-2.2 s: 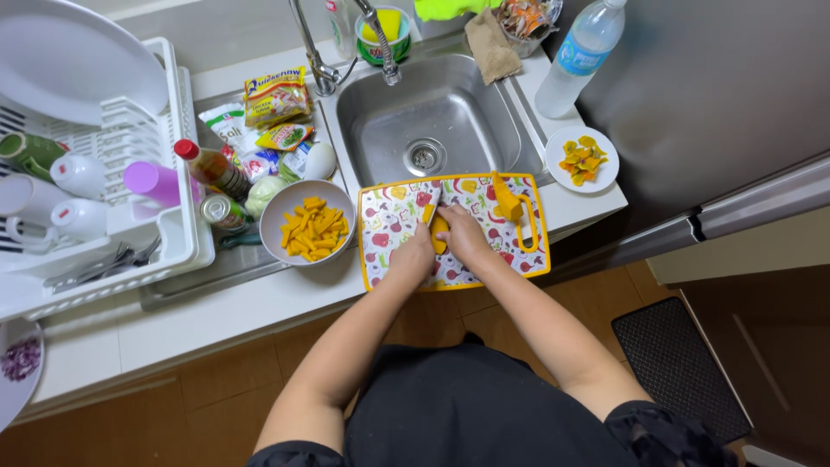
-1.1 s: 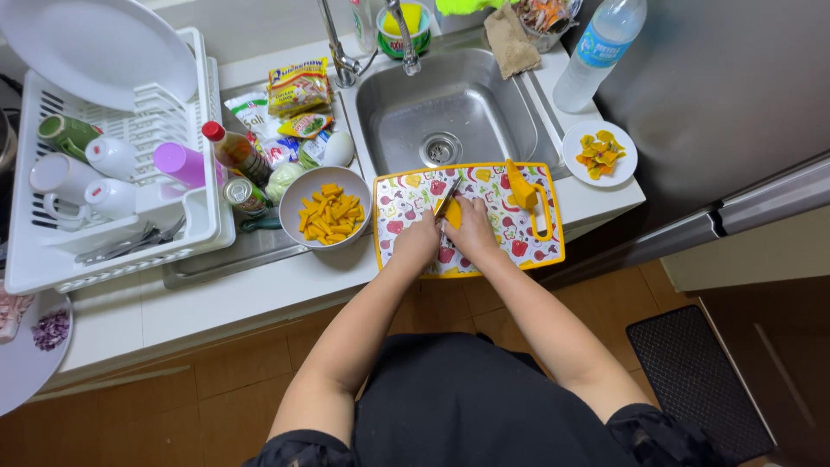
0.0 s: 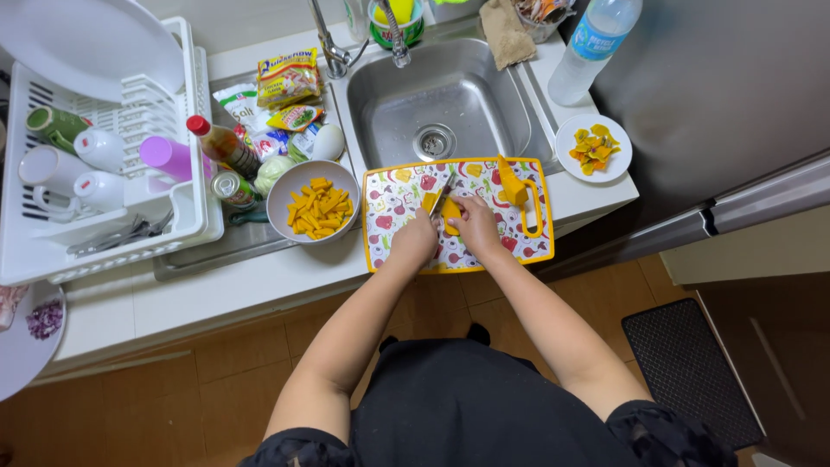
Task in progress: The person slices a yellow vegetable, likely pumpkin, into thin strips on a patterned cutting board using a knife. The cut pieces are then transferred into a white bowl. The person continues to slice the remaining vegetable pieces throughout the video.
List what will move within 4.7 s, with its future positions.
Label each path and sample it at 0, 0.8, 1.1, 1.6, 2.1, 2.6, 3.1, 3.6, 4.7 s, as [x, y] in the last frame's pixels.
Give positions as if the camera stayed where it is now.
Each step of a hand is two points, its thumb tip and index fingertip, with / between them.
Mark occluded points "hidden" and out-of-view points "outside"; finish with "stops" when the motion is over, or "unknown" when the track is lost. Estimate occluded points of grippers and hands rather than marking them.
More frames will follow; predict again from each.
kitchen knife: [437, 200] [449, 201] [443, 205] [449, 211] [443, 209] [448, 212] [449, 205] [455, 216] [459, 217]
left hand: [436, 221]/[422, 222] [440, 228]/[431, 226] [440, 228]/[429, 228] [443, 241]/[437, 235] [429, 236]/[424, 233] [444, 241]/[438, 239] [444, 230]/[434, 228] [448, 242]/[443, 239] [445, 245]/[441, 241]
right hand: [450, 222]/[452, 197] [451, 224]/[458, 201] [444, 227]/[455, 202] [446, 229]/[452, 213] [455, 229]/[457, 203] [456, 227]/[459, 208] [458, 229]/[464, 207] [461, 226]/[466, 214] [466, 220]/[469, 216]

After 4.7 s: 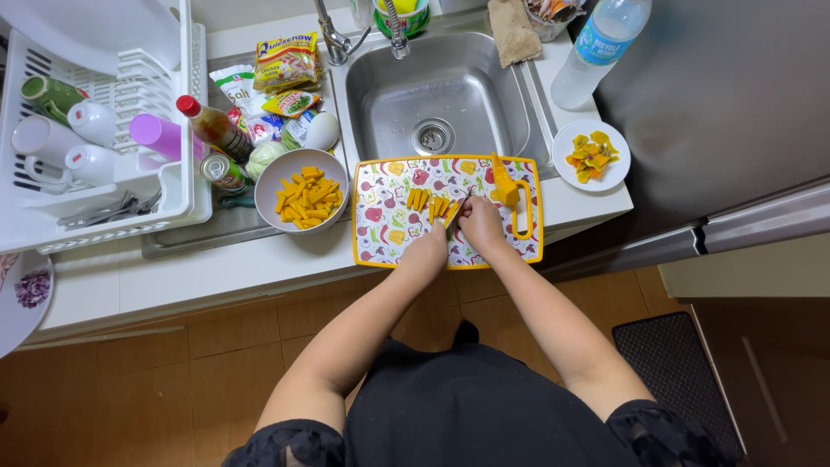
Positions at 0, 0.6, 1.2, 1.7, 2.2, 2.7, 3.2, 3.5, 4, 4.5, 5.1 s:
kitchen knife: [454, 213] [439, 226] [420, 242] [406, 242] [370, 240] [267, 236] [247, 220] [257, 212] [391, 209] [439, 211] [412, 219]
small flat pumpkin piece: [441, 206] [437, 207] [426, 211] [417, 225] [389, 215] [301, 202] [309, 200] hidden hidden hidden hidden
large curved pumpkin wedge: [504, 184] [504, 184] [504, 184] [504, 184] [504, 184] [504, 184] [504, 184] [504, 184] [496, 182] [502, 182] [470, 193]
left hand: [438, 240]/[434, 236] [425, 245]/[405, 244] [402, 260]/[393, 249] [402, 254]/[393, 242] [375, 249]/[364, 237] [256, 260]/[243, 250] [234, 244]/[223, 237] [241, 234]/[235, 228] [374, 228]/[368, 221] [422, 231]/[418, 231] [410, 230]/[407, 222]
right hand: [461, 216]/[464, 212] [471, 211]/[467, 203] [435, 190]/[425, 184] [399, 236]/[410, 222] [370, 225]/[380, 211] [293, 195]/[305, 186] [320, 189]/[310, 176] [334, 183]/[329, 168] [496, 182]/[511, 164] [493, 195]/[513, 176] [473, 181]/[462, 183]

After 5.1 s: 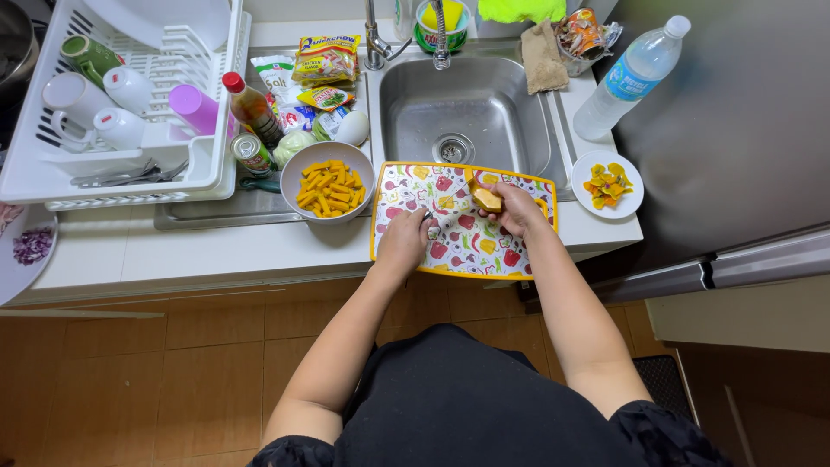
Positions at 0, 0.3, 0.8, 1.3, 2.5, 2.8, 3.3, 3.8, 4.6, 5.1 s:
kitchen knife: [432, 211] [418, 200] [423, 193] [433, 195] [436, 212] [436, 207] [442, 206] [443, 207] [445, 203] [447, 201]
large curved pumpkin wedge: [486, 197] [487, 192] [490, 183] [486, 175] [446, 208] [446, 208] [447, 205] [446, 205] [448, 205] [450, 200]
left hand: [429, 222]/[426, 214] [416, 208]/[411, 196] [420, 208]/[416, 195] [426, 206]/[424, 189] [423, 241]/[422, 225] [426, 234]/[419, 232] [435, 233]/[425, 233] stops
right hand: [491, 186]/[479, 187] [498, 185]/[481, 184] [503, 177]/[487, 176] [491, 174]/[490, 174] [447, 207]/[458, 203] [449, 208]/[457, 210] [454, 202]/[454, 211] [453, 202]/[451, 211] [455, 203]/[458, 203] [454, 200]/[458, 204]

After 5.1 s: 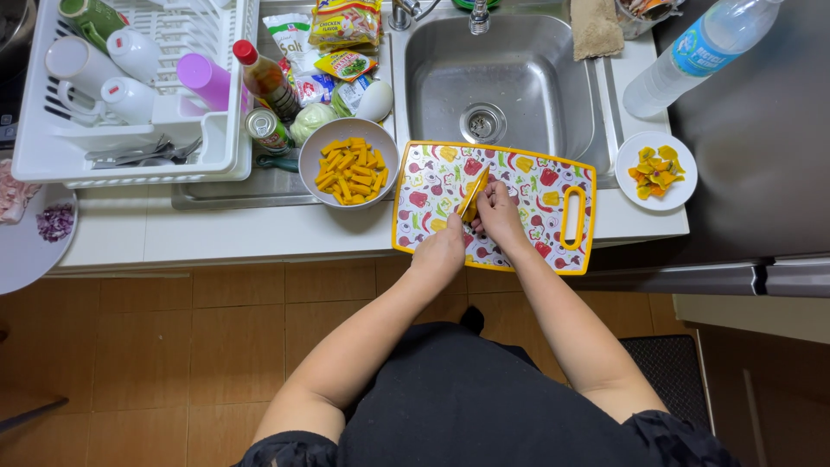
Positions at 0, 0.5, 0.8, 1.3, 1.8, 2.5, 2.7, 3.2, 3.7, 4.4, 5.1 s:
kitchen knife: [471, 195] [473, 193] [472, 196] [465, 207] [465, 203] [465, 212] [470, 212] [450, 199] [462, 206] [472, 211] [483, 207]
large curved pumpkin wedge: [475, 196] [472, 191] [470, 200] [466, 207] [466, 207] [466, 207] [466, 207] [501, 216] [499, 218] [479, 211] [482, 210]
left hand: [457, 235]/[452, 231] [457, 235]/[453, 228] [455, 233]/[452, 225] [455, 233]/[449, 224] [456, 230]/[451, 223] [462, 238]/[454, 229] [462, 238]/[455, 227] [444, 224]/[429, 219] [449, 238]/[438, 231] [463, 244]/[453, 237] [474, 244]/[463, 239]
right hand: [479, 192]/[483, 196] [478, 194]/[483, 193] [480, 192]/[484, 192] [454, 159]/[442, 147] [457, 161]/[435, 146] [448, 168]/[437, 150] [461, 167]/[453, 151] [485, 226]/[508, 190] [481, 227]/[514, 197] [485, 193]/[495, 188] [507, 158]/[512, 145]

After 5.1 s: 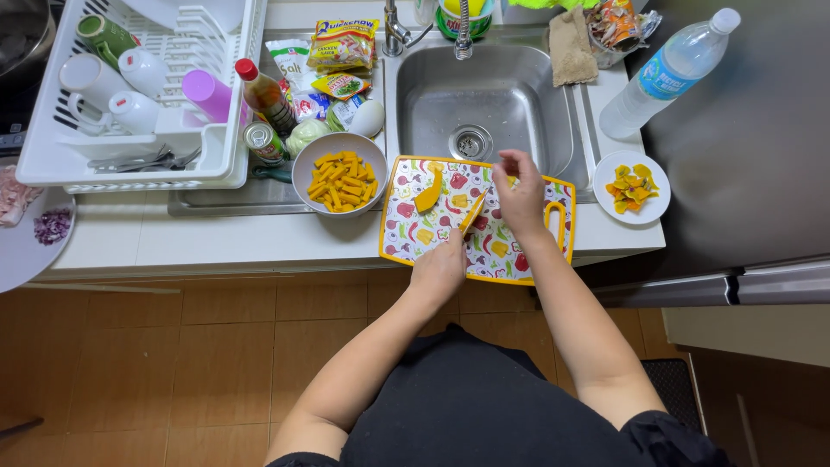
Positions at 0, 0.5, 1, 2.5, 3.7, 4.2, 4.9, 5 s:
kitchen knife: [473, 213] [472, 221] [473, 219] [466, 207] [460, 217] [458, 228] [456, 203] [453, 197]
large curved pumpkin wedge: [475, 211] [475, 211] [475, 211] [470, 200] [473, 187] [473, 187] [473, 187] [488, 186]
left hand: [465, 248]/[454, 243] [463, 248]/[456, 247] [458, 249]/[456, 244] [453, 242]/[450, 238] [450, 237]/[447, 231] [454, 243]/[449, 240] [452, 228]/[433, 225] [448, 219]/[430, 221]
right hand: [496, 167]/[501, 155] [471, 166]/[460, 155] [471, 166]/[462, 156] [479, 199]/[482, 200] [452, 174]/[431, 156] [440, 171]/[431, 146] [495, 183]/[509, 170] [476, 205]/[501, 190]

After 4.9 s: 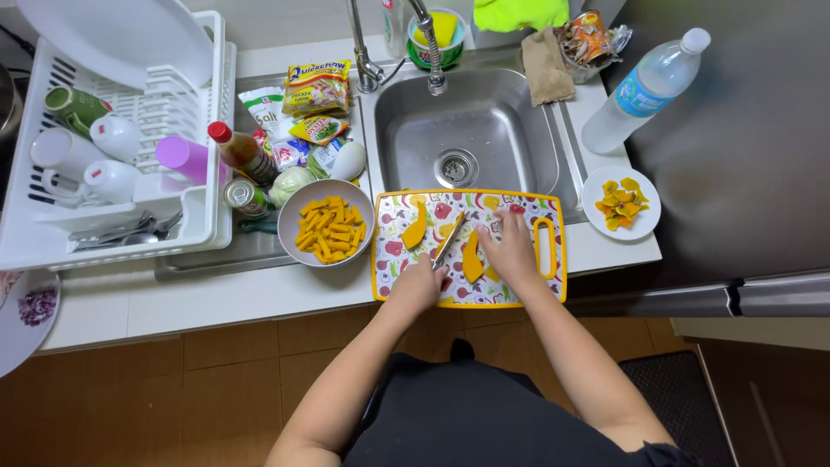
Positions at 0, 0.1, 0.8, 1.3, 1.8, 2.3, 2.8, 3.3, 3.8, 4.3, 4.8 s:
kitchen knife: [446, 243] [443, 237] [437, 258] [451, 268] [457, 259] [462, 244] [461, 250] [454, 244] [459, 244] [459, 244] [466, 243]
large curved pumpkin wedge: [472, 258] [473, 251] [457, 265] [462, 275] [467, 268] [470, 260] [466, 260] [470, 261] [465, 263] [461, 266] [468, 261]
left hand: [445, 268]/[426, 266] [440, 260]/[422, 262] [429, 287]/[415, 280] [444, 291]/[432, 289] [452, 285]/[440, 287] [442, 274]/[438, 271] [446, 282]/[440, 280] [446, 271]/[435, 267] [443, 275]/[440, 271] [453, 271]/[440, 267] [452, 277]/[448, 270]
right hand: [483, 222]/[496, 207] [466, 245]/[490, 227] [481, 253]/[494, 244] [464, 263]/[468, 241] [467, 260]/[472, 245] [470, 257]/[470, 243] stops

